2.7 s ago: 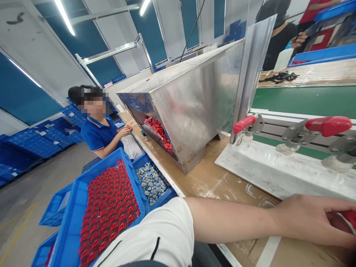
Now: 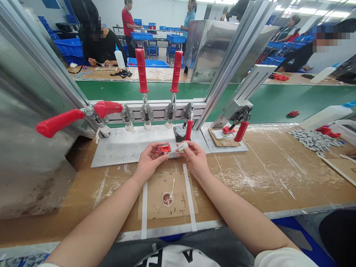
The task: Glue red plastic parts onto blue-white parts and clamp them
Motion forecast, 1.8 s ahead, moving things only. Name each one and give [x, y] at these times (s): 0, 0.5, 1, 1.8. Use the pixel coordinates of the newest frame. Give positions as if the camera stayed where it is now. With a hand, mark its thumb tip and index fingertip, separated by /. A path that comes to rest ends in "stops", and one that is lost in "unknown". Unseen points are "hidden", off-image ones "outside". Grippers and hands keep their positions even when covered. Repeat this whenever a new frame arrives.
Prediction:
blue-white plastic part: [182, 147] [180, 149] [170, 159] [171, 158]
left hand: [169, 156]/[165, 145] [169, 155]/[164, 144] [164, 159]/[168, 145] [173, 162]/[171, 146]
right hand: [185, 147]/[183, 144] [182, 149]/[182, 146] [171, 158]/[171, 156] [173, 157]/[171, 157]

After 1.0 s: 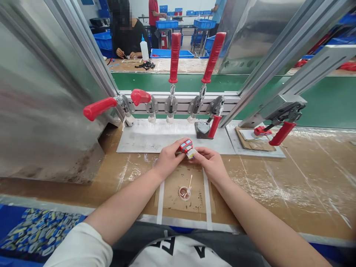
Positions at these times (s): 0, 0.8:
left hand: [184, 153]/[189, 139] [193, 157]/[193, 141]

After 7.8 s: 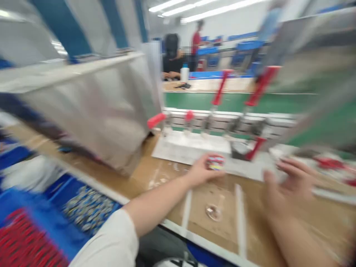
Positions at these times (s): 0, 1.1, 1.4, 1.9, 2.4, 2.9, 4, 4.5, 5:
red plastic toy shell: [215, 162] [245, 143] stops
short red toggle clamp handle: [256, 148] [313, 133] [309, 135] [288, 149] [274, 149] [270, 148] [269, 147] [270, 147] [266, 147]
left hand: [233, 180]/[224, 162] [247, 148]/[245, 141] [250, 147]/[247, 140] [249, 148]/[247, 141] [249, 149]/[249, 143] [252, 153]/[248, 143] [247, 162]/[239, 141] [245, 162]/[240, 141] [244, 152]/[239, 141]
right hand: [257, 167]/[271, 166] [329, 122]/[292, 120] [328, 122]/[291, 125] [288, 152]/[289, 150] [269, 158]/[271, 156] [266, 161]/[260, 160] [266, 161]/[259, 160] [268, 161]/[260, 160] [261, 161]/[255, 161]

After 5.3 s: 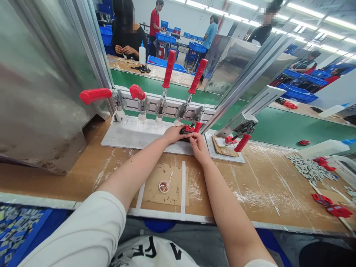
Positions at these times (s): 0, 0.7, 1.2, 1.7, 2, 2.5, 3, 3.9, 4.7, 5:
short red toggle clamp handle: [197, 128] [195, 130] [195, 130] [195, 130] [195, 130] [195, 130] [195, 130] [197, 131] [210, 122] [211, 129]
red handle of single toggle press: [243, 142] [243, 142] [243, 142] [244, 140] [284, 98] [244, 142] stops
left hand: [188, 136]/[186, 127] [186, 136]/[185, 129] [183, 139]/[184, 132] [167, 140]/[165, 142] [169, 142]/[167, 145] [170, 140]/[167, 143] [171, 141]/[167, 144] [184, 145]/[189, 137] [187, 131]/[182, 124] [146, 182]/[142, 174]
right hand: [191, 139]/[188, 137] [209, 136]/[204, 134] [206, 135]/[199, 134] [251, 142]/[250, 146] [299, 99]/[298, 99] [231, 142]/[236, 139] unknown

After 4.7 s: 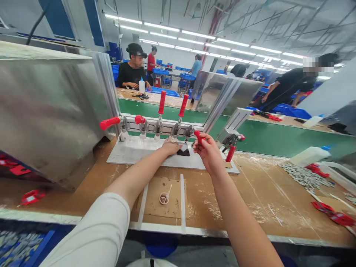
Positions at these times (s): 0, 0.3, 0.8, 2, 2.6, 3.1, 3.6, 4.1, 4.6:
red plastic toy shell: [32, 197] [32, 197] [36, 198] [167, 165] [168, 168] stops
thin glue swab: hidden hidden hidden hidden [170, 193] [175, 186] [177, 167] stops
left hand: [184, 146]/[179, 141] [148, 195]/[145, 187] [54, 200]/[42, 200] [172, 171]/[173, 163] [173, 176]/[173, 168] stops
right hand: [202, 140]/[201, 137] [200, 142]/[199, 143] [200, 143]/[203, 135] [167, 191]/[178, 195] [168, 191]/[181, 193] [175, 177]/[186, 184] [179, 163]/[186, 173] [178, 164]/[187, 174] [180, 163]/[189, 173]

